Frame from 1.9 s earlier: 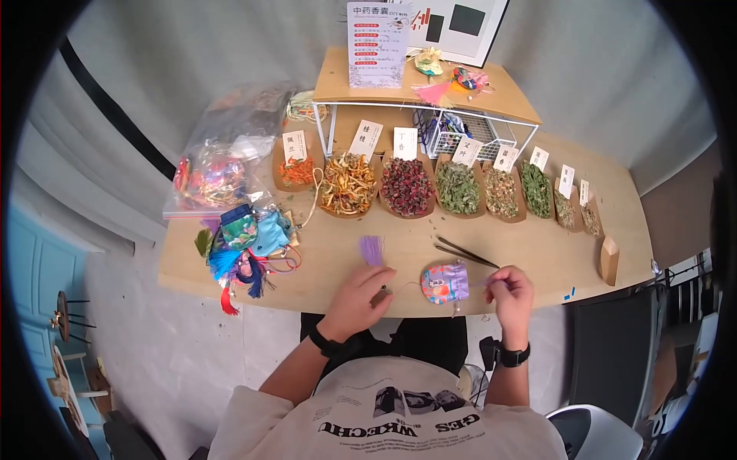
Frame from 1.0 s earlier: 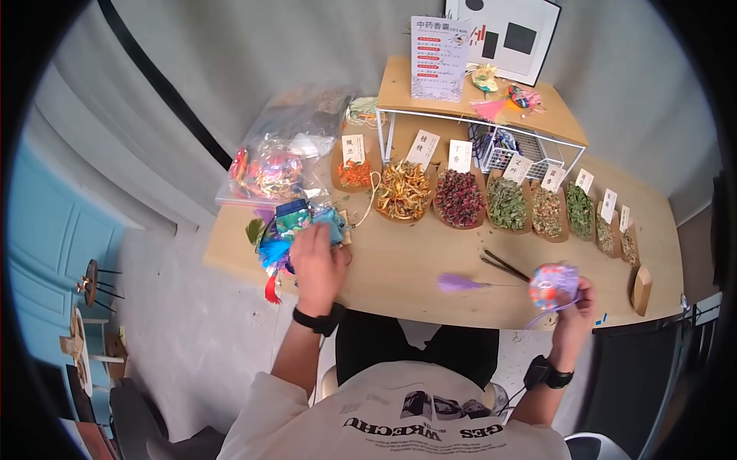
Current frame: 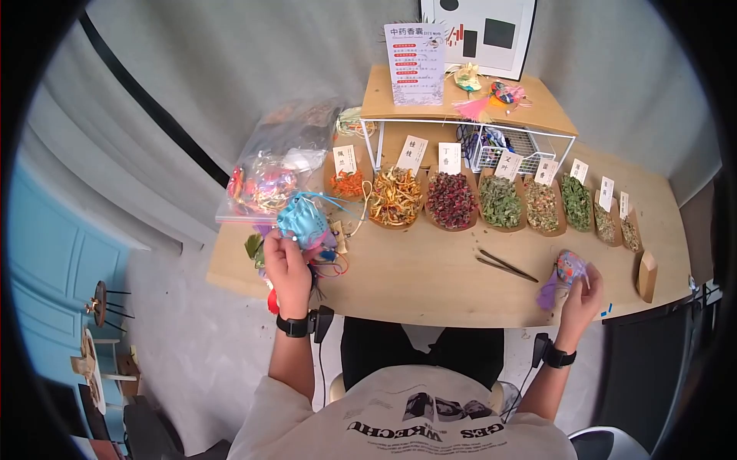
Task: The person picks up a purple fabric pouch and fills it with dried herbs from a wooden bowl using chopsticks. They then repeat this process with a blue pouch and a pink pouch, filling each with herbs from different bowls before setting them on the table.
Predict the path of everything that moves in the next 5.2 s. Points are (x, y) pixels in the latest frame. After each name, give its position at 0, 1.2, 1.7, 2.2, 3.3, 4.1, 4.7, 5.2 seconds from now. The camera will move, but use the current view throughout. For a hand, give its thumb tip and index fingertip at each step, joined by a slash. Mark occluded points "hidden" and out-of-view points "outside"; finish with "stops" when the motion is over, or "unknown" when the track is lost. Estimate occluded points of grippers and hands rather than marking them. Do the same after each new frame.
light blue pouch with tassel: (302, 219) (431, 293) (434, 293) (434, 294) (428, 299) (424, 298) (428, 297) (433, 300)
left hand: (291, 235)/(291, 230) (413, 302)/(406, 302) (424, 299)/(417, 301) (421, 297)/(417, 301) (423, 298)/(414, 304) (416, 299)/(412, 286) (422, 306)/(415, 275) (427, 315)/(426, 275)
right hand: (579, 281)/(587, 266) (444, 303)/(452, 303) (440, 298)/(445, 287) (459, 287)/(462, 283) (438, 305)/(439, 299) (437, 305)/(436, 297) (440, 303)/(440, 293) (454, 294)/(453, 288)

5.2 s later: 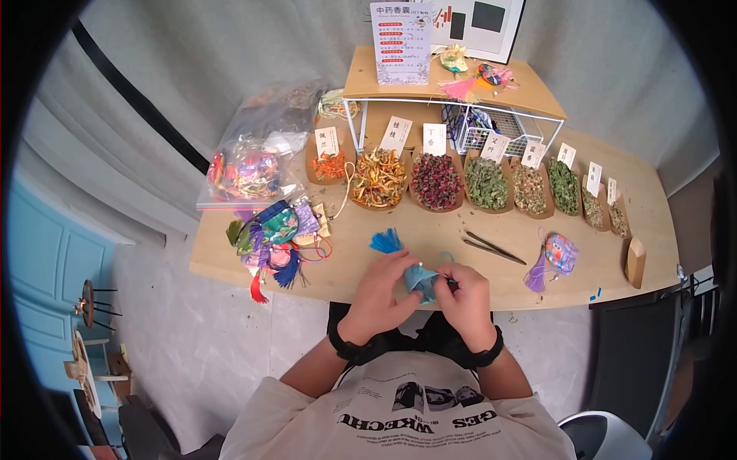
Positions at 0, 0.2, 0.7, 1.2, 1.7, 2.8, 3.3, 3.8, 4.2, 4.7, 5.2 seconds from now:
light blue pouch with tassel: (420, 283) (421, 284) (380, 268) (353, 246) (383, 241) (416, 236) (417, 234) (405, 234) stops
dark wooden chopstick-like tongs: (493, 248) (493, 248) (485, 247) (487, 248) (469, 197) (417, 152) (418, 165) (416, 165) (410, 176) (412, 178) (425, 169)
left hand: (414, 298)/(413, 256) (428, 307)/(419, 251) (400, 287)/(386, 248) (371, 267)/(359, 233) (392, 274)/(396, 233) (411, 263)/(426, 229) (414, 263)/(428, 229) (402, 260)/(417, 229) (401, 263)/(414, 223) stops
right hand: (442, 276)/(440, 270) (439, 274)/(437, 270) (489, 253)/(491, 243) (504, 261)/(506, 253) (491, 203)/(495, 199) (439, 149)/(435, 150) (417, 169)/(418, 160) (414, 171)/(416, 162) (412, 182)/(415, 174) (413, 183)/(415, 176) (418, 173)/(423, 164)

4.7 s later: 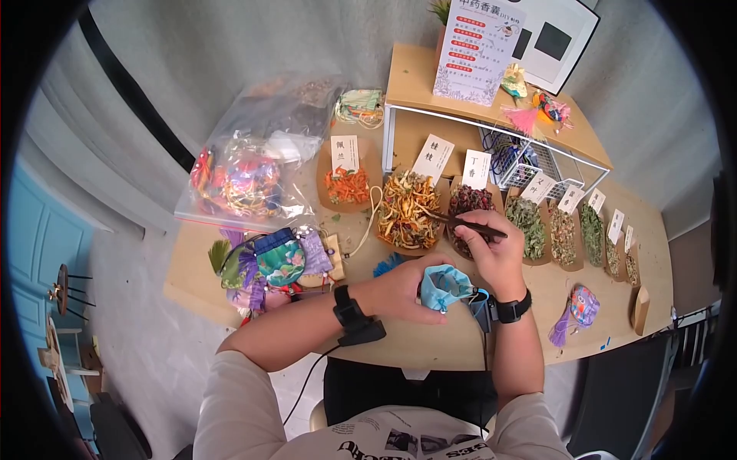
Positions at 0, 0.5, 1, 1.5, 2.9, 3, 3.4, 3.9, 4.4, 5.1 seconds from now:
dark wooden chopstick-like tongs: (466, 225) (487, 217) (472, 225) (468, 229) (509, 253) (518, 241) (481, 221) (464, 222) (465, 219) (489, 217)
right hand: (462, 229)/(466, 220) (473, 219)/(480, 208) (456, 227)/(461, 220) (451, 231)/(458, 220) (493, 268)/(504, 252) (503, 251)/(513, 233) (462, 223)/(468, 213) (450, 225)/(455, 216) (451, 220)/(457, 215) (468, 216)/(475, 210)

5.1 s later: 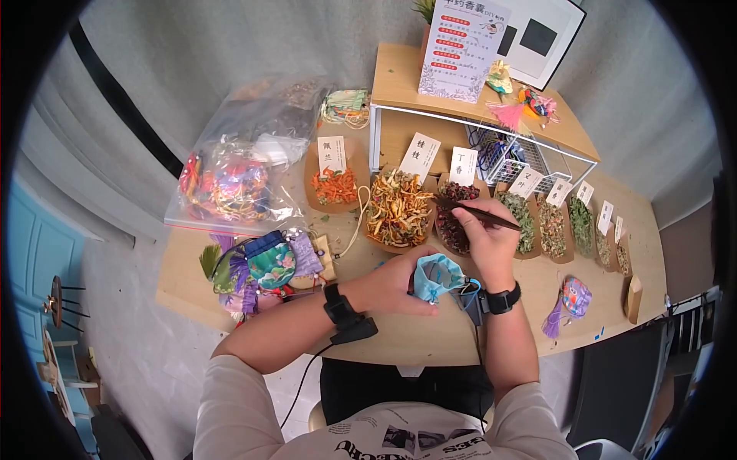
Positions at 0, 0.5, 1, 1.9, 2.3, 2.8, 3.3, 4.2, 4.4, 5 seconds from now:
light blue pouch with tassel: (438, 277) (435, 263) (435, 271) (435, 269) (436, 288) (435, 298) (437, 283) (437, 279) (435, 301) (436, 294)
dark wooden chopstick-like tongs: (477, 213) (513, 244) (514, 217) (503, 226) (487, 214) (449, 225) (460, 217) (484, 216) (455, 230) (449, 231)
left hand: (432, 313)/(445, 264) (438, 303)/(447, 250) (434, 308)/(443, 254) (434, 306)/(442, 253) (428, 320)/(446, 269) (426, 323)/(448, 283) (431, 321)/(447, 272) (434, 311)/(445, 266) (428, 325)/(449, 283) (428, 323)/(448, 280)
right hand: (457, 213)/(463, 207) (492, 252)/(505, 239) (505, 220)/(514, 208) (496, 227)/(502, 217) (470, 216)/(479, 207) (433, 230)/(440, 219) (441, 220)/(447, 214) (472, 218)/(480, 211) (436, 240)/(442, 226) (430, 238)/(435, 227)

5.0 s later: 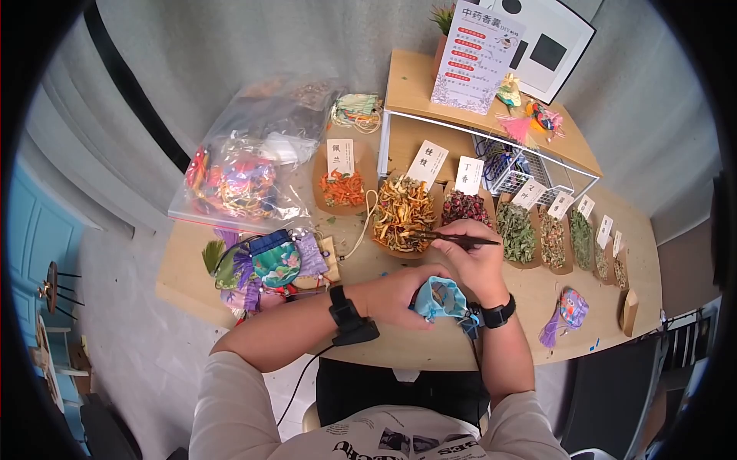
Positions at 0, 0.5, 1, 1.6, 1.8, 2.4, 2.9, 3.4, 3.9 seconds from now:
light blue pouch with tassel: (439, 299) (440, 271) (438, 294) (436, 311) (436, 311) (438, 273) (435, 261) (439, 291) (437, 309)
dark wooden chopstick-like tongs: (455, 238) (518, 253) (486, 223) (441, 224) (440, 223) (482, 215) (515, 237) (507, 225) (453, 231)
left hand: (430, 327)/(451, 286) (439, 309)/(451, 267) (433, 320)/(452, 278) (427, 335)/(452, 302) (427, 336)/(451, 302) (439, 307)/(450, 270) (438, 296)/(446, 258) (434, 316)/(451, 273) (429, 333)/(451, 301)
right hand: (436, 244)/(441, 234) (499, 261)/(514, 246) (468, 227)/(475, 217) (425, 228)/(433, 222) (424, 226)/(432, 221) (467, 215)/(473, 210) (513, 239)/(521, 228) (499, 227)/(508, 215) (437, 238)/(444, 230)

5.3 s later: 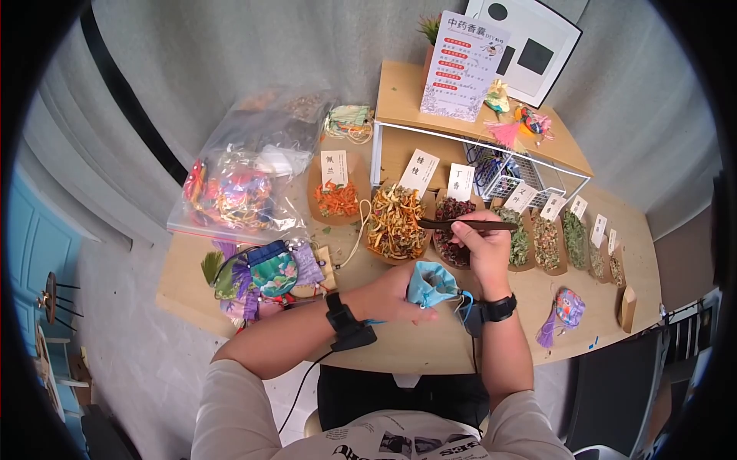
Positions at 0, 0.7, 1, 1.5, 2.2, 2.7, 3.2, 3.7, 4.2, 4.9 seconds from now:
dark wooden chopstick-like tongs: (468, 224) (489, 238) (479, 221) (443, 195) (492, 217) (503, 234) (441, 207) (454, 212) (496, 224) (460, 219)
left hand: (434, 319)/(443, 289) (433, 312)/(440, 271) (430, 319)/(443, 277) (428, 319)/(443, 279) (434, 317)/(441, 286) (431, 318)/(440, 286) (427, 326)/(443, 287) (428, 321)/(442, 283) (433, 313)/(440, 285) (431, 326)/(447, 289)
right hand: (455, 226)/(459, 221) (485, 244)/(488, 231) (467, 223)/(473, 212) (428, 202)/(435, 196) (475, 219)/(482, 215) (477, 241)/(488, 232) (425, 208)/(434, 208) (439, 213)/(446, 212) (490, 227)/(498, 220) (441, 228)/(447, 219)

